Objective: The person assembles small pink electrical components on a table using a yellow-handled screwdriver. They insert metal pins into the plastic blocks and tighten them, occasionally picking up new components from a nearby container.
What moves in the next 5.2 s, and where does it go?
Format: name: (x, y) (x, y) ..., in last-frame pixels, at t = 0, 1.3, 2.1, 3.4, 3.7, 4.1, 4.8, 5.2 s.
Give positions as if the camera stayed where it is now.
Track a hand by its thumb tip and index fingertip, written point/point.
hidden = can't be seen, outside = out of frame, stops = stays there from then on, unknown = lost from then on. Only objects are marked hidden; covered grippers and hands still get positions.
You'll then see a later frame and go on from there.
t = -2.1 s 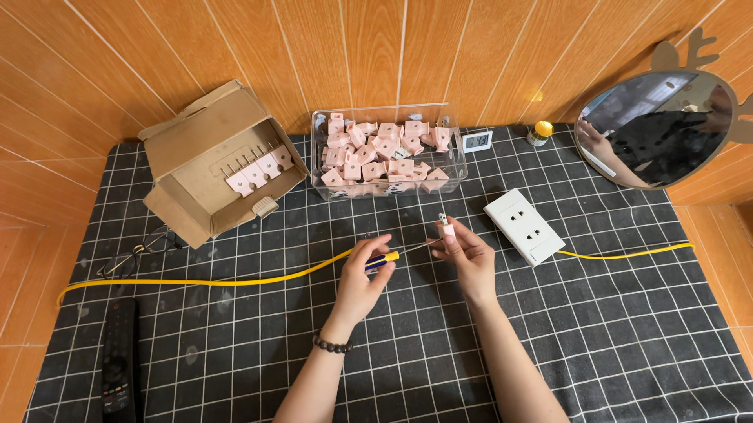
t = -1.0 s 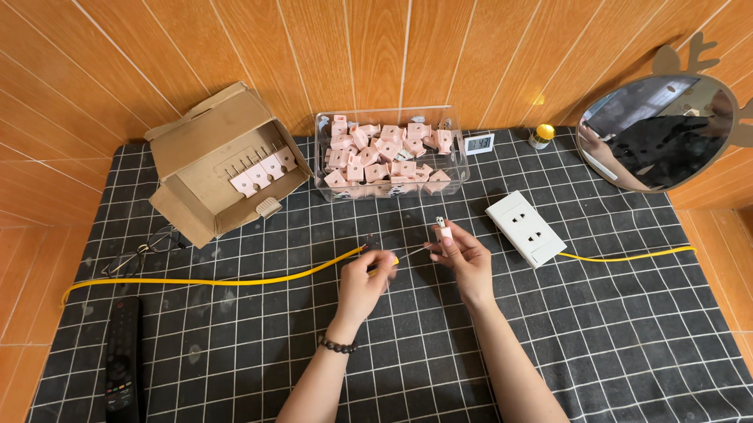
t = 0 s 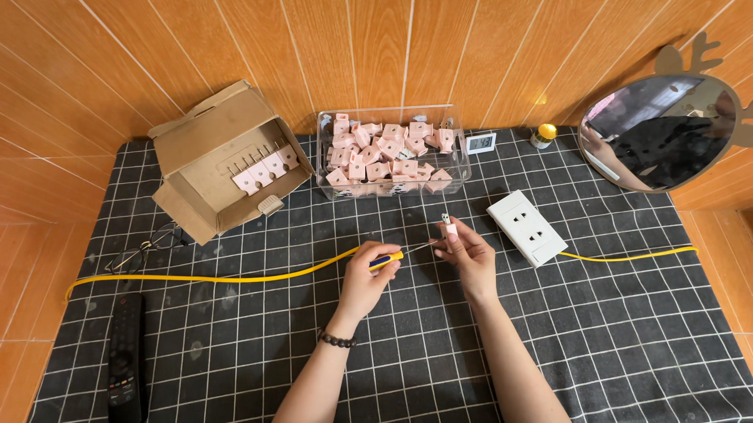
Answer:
pink plug shell half: (451, 230) (455, 237) hidden (487, 242) (487, 242) (487, 242) (451, 258) (439, 266)
pink plug shell half: (451, 230) (455, 235) hidden (487, 239) (487, 239) (487, 239) (451, 257) (439, 263)
left hand: (398, 262)/(398, 248) (386, 248)/(387, 247) (388, 250)/(391, 251) (384, 248)/(388, 248) (383, 249)/(388, 247) (377, 248)/(382, 244) stops
right hand: (451, 234)/(450, 216) (469, 228)/(450, 223) (468, 236)/(469, 222) (443, 243)/(441, 232) (441, 243)/(436, 236) (417, 237)/(410, 235) (445, 265)/(449, 258) (435, 275)/(440, 254)

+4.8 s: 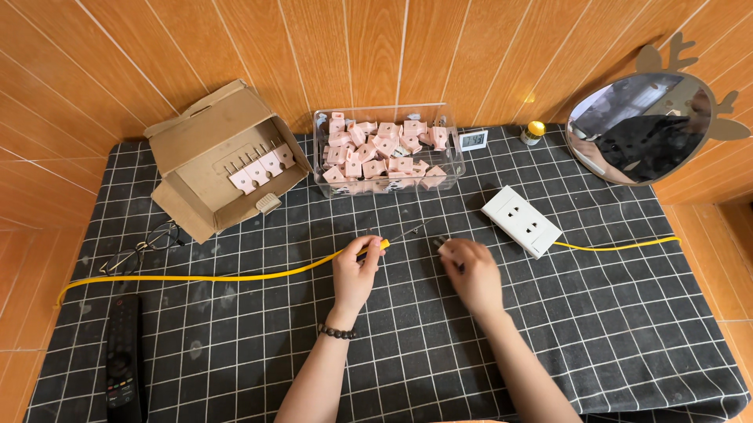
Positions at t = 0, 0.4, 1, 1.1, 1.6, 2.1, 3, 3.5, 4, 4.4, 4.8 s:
pink plug shell half: (447, 251) (437, 259) (436, 260) (436, 260) (421, 258) (446, 259) (446, 266) (463, 276) (473, 233) (472, 229) (487, 230)
pink plug shell half: (447, 250) (437, 256) (466, 236) (468, 235) (470, 237) (470, 237) (454, 241) (454, 242) (454, 242) (454, 236) (472, 235)
metal plug pin: hidden hidden (427, 251) (408, 242) stops
right hand: (441, 259)/(445, 252) (433, 269)/(437, 248) (435, 267)/(449, 244) (434, 274)/(446, 255) (432, 266)/(426, 264) (444, 272)/(459, 289) (464, 242)/(468, 238) (461, 285)/(469, 282) (480, 242)/(491, 232) (461, 248)/(453, 237) (436, 256)/(431, 250)

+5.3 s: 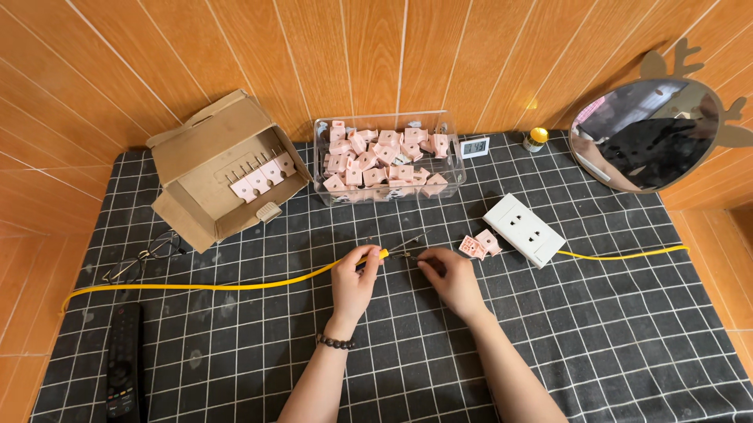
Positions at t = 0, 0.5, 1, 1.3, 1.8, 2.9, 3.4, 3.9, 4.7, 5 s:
yellow and blue screwdriver: (384, 253) (385, 252) (386, 254) (387, 254) (388, 256) (392, 260) stops
metal plug pin: (418, 263) (429, 253) (449, 258) (455, 257) (454, 248) (451, 243) (452, 243) (448, 243) stops
left hand: (376, 249)/(380, 247) (378, 249)/(383, 247) (379, 251)/(384, 248) (378, 251)/(383, 249) (381, 253)/(385, 249) (397, 262)/(394, 256) (396, 264)/(393, 256) (397, 266)/(394, 255) stops
right hand: (419, 266)/(419, 259) (432, 252)/(425, 246) (443, 249)/(442, 252) (457, 245)/(455, 252) (456, 243)/(452, 245) (459, 241)/(455, 237) (460, 241)/(457, 237) (460, 241)/(455, 237) (450, 249)/(448, 245) (449, 250)/(446, 246)

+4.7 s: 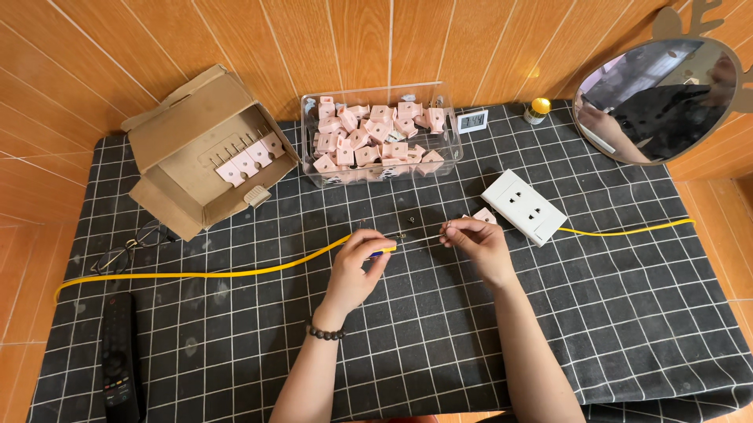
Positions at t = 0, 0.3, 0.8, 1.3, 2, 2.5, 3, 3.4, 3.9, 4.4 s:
yellow and blue screwdriver: (388, 249) (388, 248) (387, 248) (387, 249) (376, 242) (392, 264) (395, 263) (399, 266) (394, 266) (388, 266)
metal plug pin: (444, 230) (443, 231) (442, 230) (441, 230) (434, 230) (422, 241) (422, 242) (423, 243) stops
metal plug pin: (400, 236) (400, 236) (400, 236) (400, 236) (400, 236) (400, 237) (405, 257) (411, 258) stops
left hand: (388, 251)/(396, 243) (391, 250)/(393, 241) (389, 253)/(391, 238) (383, 246)/(388, 243) (383, 242)/(381, 240) (397, 259)/(402, 248) (388, 264)/(402, 255) (401, 264)/(410, 263) stops
right hand: (447, 231)/(445, 226) (446, 232)/(443, 227) (446, 231)/(442, 227) (445, 232)/(442, 228) (435, 235)/(435, 230) (424, 244)/(424, 237) (426, 241)/(422, 234) (410, 255)/(407, 253) (410, 269)/(408, 253) (410, 262)/(403, 267)

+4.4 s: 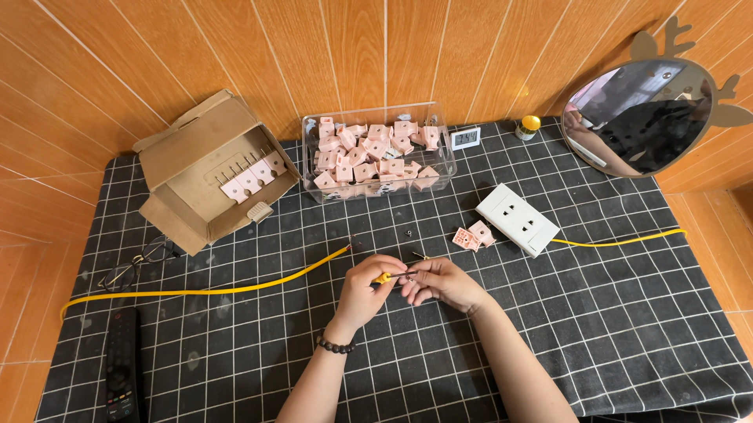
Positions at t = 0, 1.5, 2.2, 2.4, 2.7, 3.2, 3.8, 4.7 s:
yellow and blue screwdriver: (385, 277) (390, 263) (385, 261) (385, 260) (385, 261) (384, 259) (382, 260) (406, 285)
metal plug pin: (408, 274) (447, 244) (441, 239) (441, 237) (440, 238) (440, 238) (438, 239) (460, 225)
left hand: (398, 271)/(405, 274) (391, 268)/(395, 258) (379, 257)/(383, 255) (389, 265)/(389, 251) (376, 256)/(382, 256) (383, 263)/(385, 253) (381, 260)/(382, 255) (407, 290)/(409, 282)
right hand: (407, 273)/(400, 279) (453, 236)/(446, 236) (438, 243)/(436, 242) (439, 240)/(437, 239) (438, 242)/(435, 240) (438, 242)/(435, 241) (437, 243)/(435, 242) (459, 228)/(457, 228)

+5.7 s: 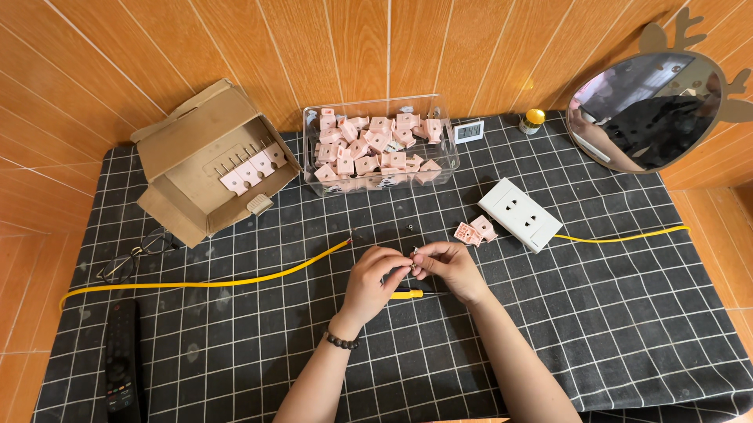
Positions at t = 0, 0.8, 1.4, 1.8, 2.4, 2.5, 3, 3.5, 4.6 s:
metal plug pin: (413, 267) (413, 266) (415, 266) (420, 259) stops
yellow cable: (208, 284) (208, 284) (208, 284) (208, 284) (209, 279) (216, 277) (236, 281) (239, 280) (241, 278)
left hand: (407, 266)/(410, 262) (408, 267)/(412, 262) (407, 267)/(412, 263) (360, 243)/(361, 235) (346, 240)/(343, 234) (355, 239)/(354, 233) (404, 269)/(411, 260) (411, 274)/(419, 263) (411, 273)/(419, 263)
right hand: (412, 259)/(410, 255) (413, 258)/(410, 254) (413, 258)/(410, 254) (421, 251)/(419, 248) (424, 246)/(422, 244) (425, 247)/(421, 244) (427, 246)/(424, 242) stops

